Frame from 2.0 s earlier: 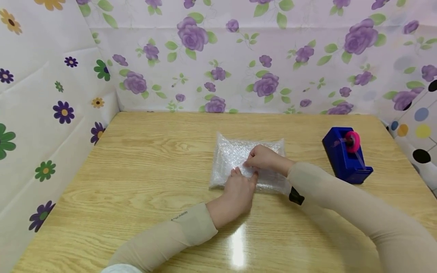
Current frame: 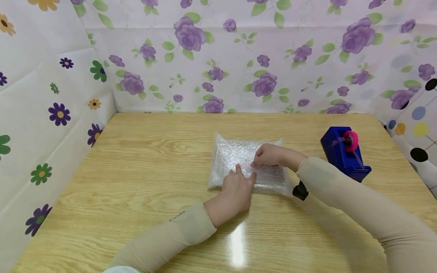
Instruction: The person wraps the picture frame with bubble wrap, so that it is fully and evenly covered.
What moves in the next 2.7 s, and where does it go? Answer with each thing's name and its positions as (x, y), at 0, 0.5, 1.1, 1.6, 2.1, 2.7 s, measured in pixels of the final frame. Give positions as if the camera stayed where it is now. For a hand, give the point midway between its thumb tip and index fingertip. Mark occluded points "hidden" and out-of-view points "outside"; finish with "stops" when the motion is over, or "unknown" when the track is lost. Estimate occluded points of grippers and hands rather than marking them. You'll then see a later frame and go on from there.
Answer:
left hand: (248, 183) (248, 182) (247, 182) (247, 173) (246, 175) (244, 171)
right hand: (252, 166) (256, 166) (254, 167) (256, 166) (264, 167) (263, 164)

